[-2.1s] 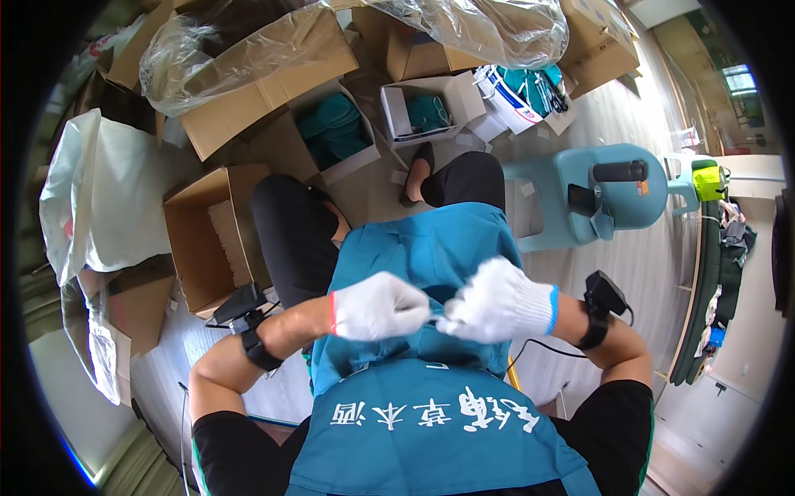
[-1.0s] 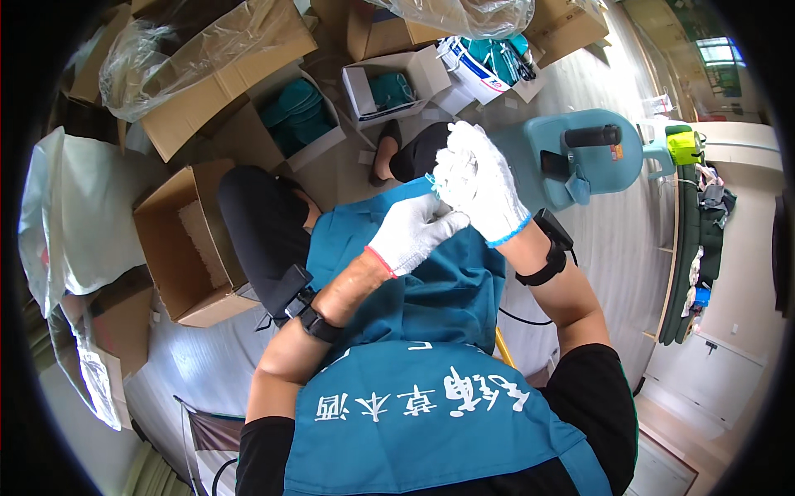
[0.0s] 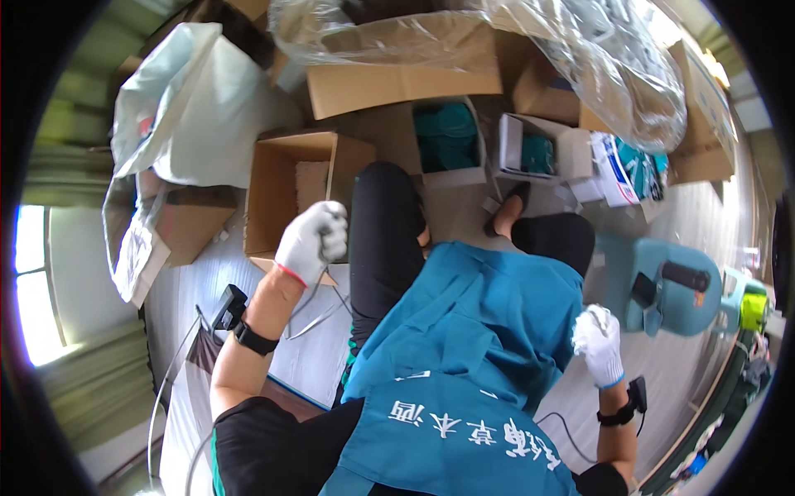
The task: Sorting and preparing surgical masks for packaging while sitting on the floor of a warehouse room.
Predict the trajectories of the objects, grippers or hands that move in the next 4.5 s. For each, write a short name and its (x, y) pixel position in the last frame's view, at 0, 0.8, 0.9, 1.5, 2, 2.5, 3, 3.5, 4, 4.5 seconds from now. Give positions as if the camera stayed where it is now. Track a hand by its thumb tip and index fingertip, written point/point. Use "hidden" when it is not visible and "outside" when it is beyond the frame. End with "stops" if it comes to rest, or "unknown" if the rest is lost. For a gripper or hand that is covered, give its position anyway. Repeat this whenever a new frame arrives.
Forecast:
bundle of white elastic ear straps: (581, 332) (511, 254) (511, 257) (467, 199) (436, 218) hidden hidden hidden hidden hidden
stack of teal folded masks: (537, 154) (537, 154) (537, 154) (537, 154) (537, 154) (537, 154) (537, 154) (537, 154) (558, 177) (541, 162)
left hand: (339, 221)/(337, 220) (508, 274)/(505, 220) (514, 268)/(512, 221) (454, 177)/(471, 186) (441, 161)/(446, 185) (372, 76)/(387, 86) (403, 166)/(397, 166) (398, 157)/(400, 160) (389, 161)/(395, 160) (395, 152)/(399, 155)
right hand: (582, 317)/(582, 325) (547, 244)/(527, 235) (530, 254)/(520, 236) (524, 268)/(501, 255) (507, 278)/(489, 275) (503, 276)/(488, 276) (574, 202)/(565, 201) (546, 162)/(543, 164) (561, 173)/(565, 173) (553, 165)/(552, 167)

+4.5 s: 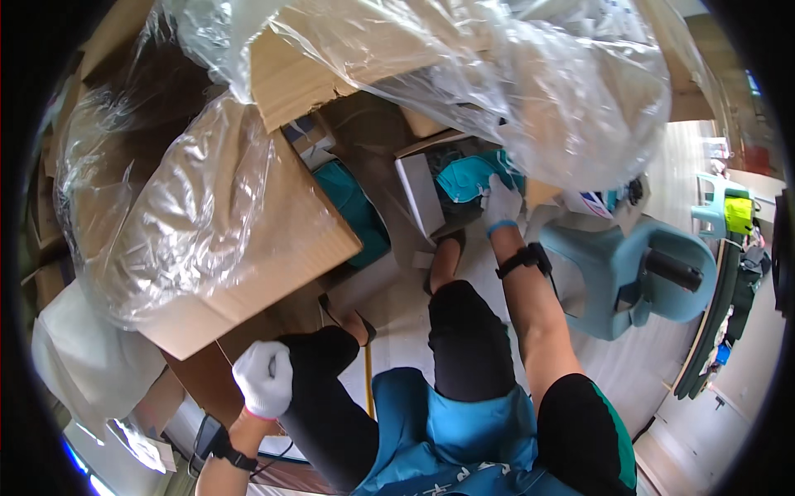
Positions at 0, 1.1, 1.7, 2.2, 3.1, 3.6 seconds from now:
stack of teal folded masks: (473, 177) (391, 462) (436, 452) (408, 464) (371, 375) (407, 464)
bundle of white elastic ear straps: hidden hidden hidden (461, 486) (420, 411) hidden
left hand: (278, 352)/(283, 355) (342, 476)/(342, 479) (440, 473)/(452, 466) (392, 490)/(405, 466) (393, 385)/(382, 372) (401, 469)/(437, 459)
right hand: (490, 177)/(490, 179) (458, 461)/(466, 474) (493, 442)/(501, 467) outside/(489, 441) (440, 361)/(440, 384) (509, 405)/(498, 398)

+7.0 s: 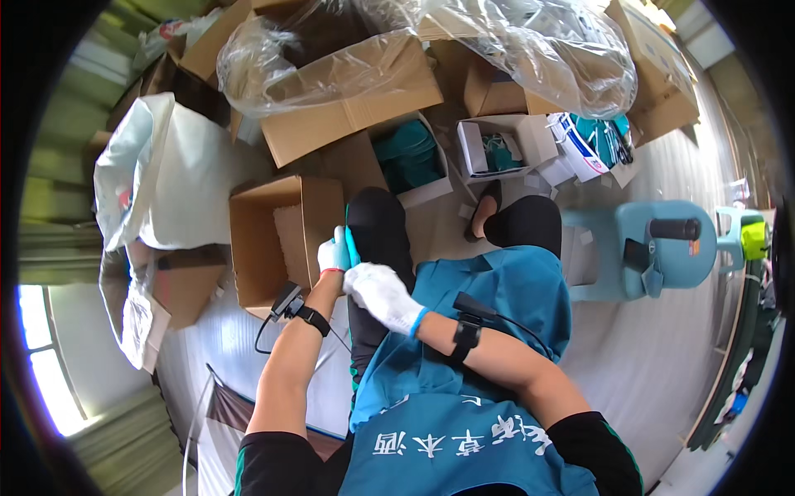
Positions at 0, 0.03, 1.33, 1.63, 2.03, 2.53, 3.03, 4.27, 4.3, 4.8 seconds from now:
stack of teal folded masks: (352, 248) (354, 247) (368, 230) (371, 223) (402, 187) (352, 181) (273, 161) (323, 143) (308, 141) (382, 192)
bundle of white elastic ear straps: hidden hidden hidden (399, 274) (437, 260) (393, 256) (335, 229) (429, 238) (438, 238) (491, 262)
left hand: (343, 223)/(345, 242) (343, 223)/(348, 244) (323, 204)/(349, 207) (299, 190)/(334, 191) (162, 260)/(195, 269) (173, 231)/(195, 255) (192, 196)/(215, 223) (309, 171)/(320, 161) (293, 172)/(305, 159) (367, 190)/(363, 196)
right hand: (355, 276)/(350, 290) (359, 272)/(355, 289) (464, 311)/(464, 287) (427, 233)/(422, 238) (431, 240)/(428, 205) (394, 230)/(386, 214) (329, 208)/(314, 195) (419, 206)/(414, 196) (430, 208)/(424, 196) (489, 244)/(482, 240)

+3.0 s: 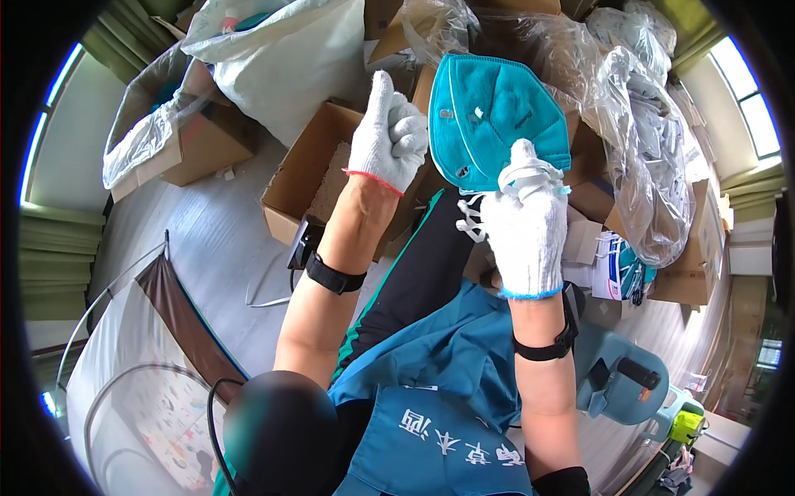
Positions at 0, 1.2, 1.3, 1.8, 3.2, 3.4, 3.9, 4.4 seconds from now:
stack of teal folded masks: (496, 122) (501, 139) (494, 127) (480, 200) (503, 190) stops
bundle of white elastic ear straps: (492, 208) (509, 262) (511, 266) (516, 310) (566, 312) (579, 316) (509, 412) (582, 337)
left hand: (379, 71)/(377, 112) (477, 146)/(483, 145) (467, 135)/(475, 134) (475, 191)/(468, 193) (537, 323)/(521, 336) (534, 329)/(507, 339) (470, 411)/(451, 413) (459, 285)/(460, 298)
right hand: (497, 190)/(501, 172) (519, 234)/(519, 224) (521, 241)/(521, 229) (525, 296)/(518, 289) (599, 297)/(591, 288) (589, 298)/(584, 290) (494, 422)/(512, 426) (609, 332)/(590, 322)

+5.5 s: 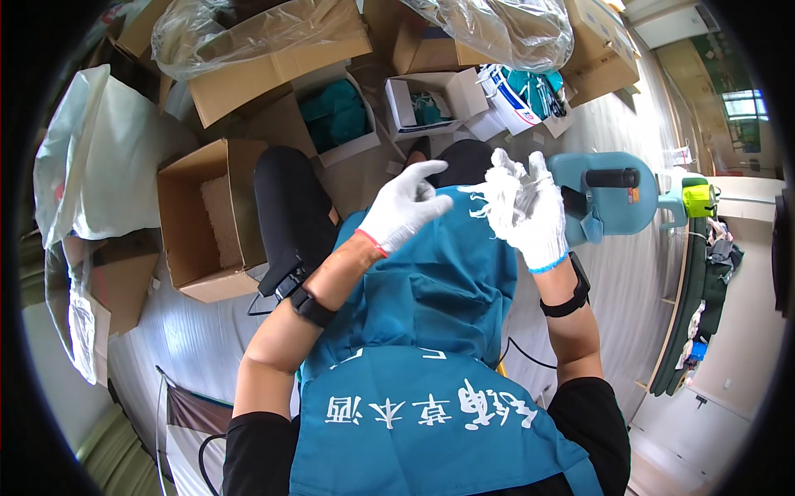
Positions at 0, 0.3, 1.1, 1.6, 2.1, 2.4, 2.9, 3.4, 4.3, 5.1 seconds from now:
bundle of white elastic ear straps: (499, 197) (501, 194) (459, 220) (454, 227) (444, 258) (514, 230) (474, 215) (468, 214) (466, 243) (467, 220)
left hand: (443, 199)/(439, 174) (464, 209)/(459, 202) (432, 209)/(429, 232) (418, 215)/(413, 233) (418, 273)/(414, 288) (305, 262)/(284, 286) (360, 235)/(371, 243) (426, 226)/(431, 230) (462, 240)/(465, 213) (450, 216)/(442, 246)
right hand: (538, 153)/(499, 153) (538, 157)/(502, 149) (446, 204)/(442, 203) (441, 213)/(428, 209) (430, 229)/(422, 243) (521, 178)/(521, 191) (498, 166)/(475, 182) (495, 167)/(458, 180) (460, 250)/(444, 227) (489, 181)/(478, 184)

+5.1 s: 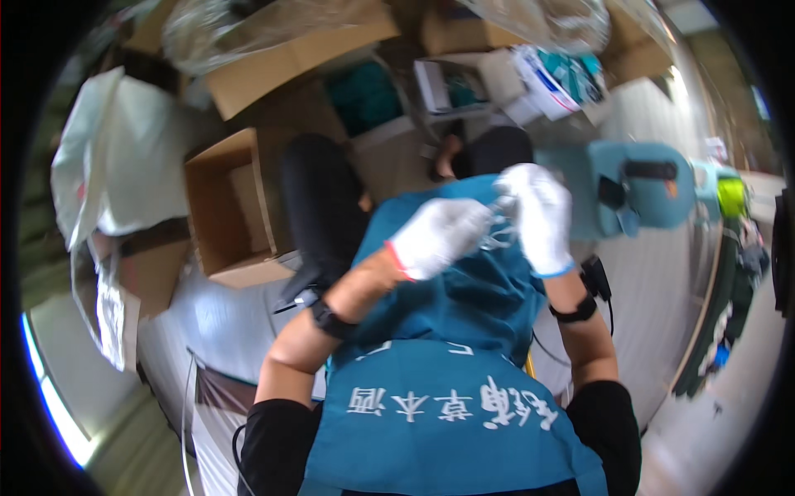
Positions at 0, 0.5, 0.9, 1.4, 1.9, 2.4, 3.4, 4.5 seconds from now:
bundle of white elastic ear straps: (503, 217) (489, 246) (503, 264) (550, 199) (528, 188) (510, 172) (420, 179) (340, 131)
left hand: (485, 213)/(476, 243) (472, 259)/(471, 268) (378, 313)/(370, 313) (234, 217)/(226, 206) (494, 226)/(507, 237) (424, 160)/(478, 176) (415, 163)/(433, 154) (336, 87)/(341, 100)
right hand: (526, 176)/(515, 178) (469, 262)/(482, 248) (494, 275)/(503, 275) (581, 141)/(580, 162) (557, 146)/(542, 145) (552, 171)/(517, 154) (539, 177)/(487, 160) (496, 164)/(501, 145)

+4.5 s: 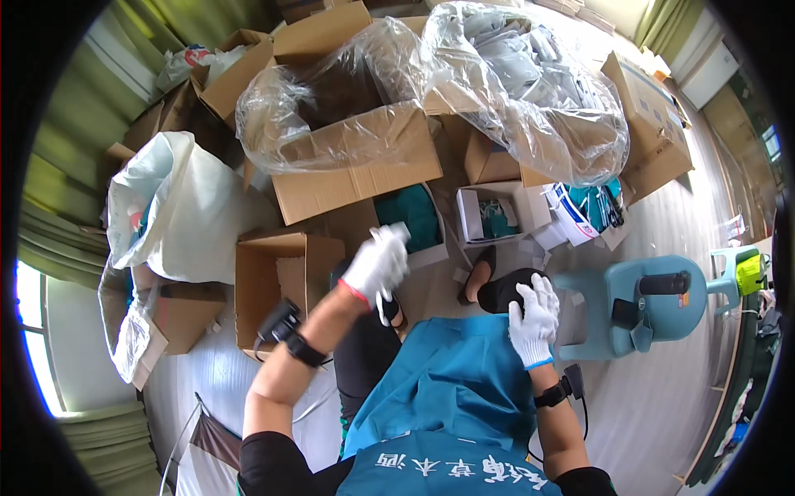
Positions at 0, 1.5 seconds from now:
left hand: (390, 226)/(393, 240) (365, 259)/(370, 258)
right hand: (518, 303)/(523, 286) (502, 227)/(502, 224)

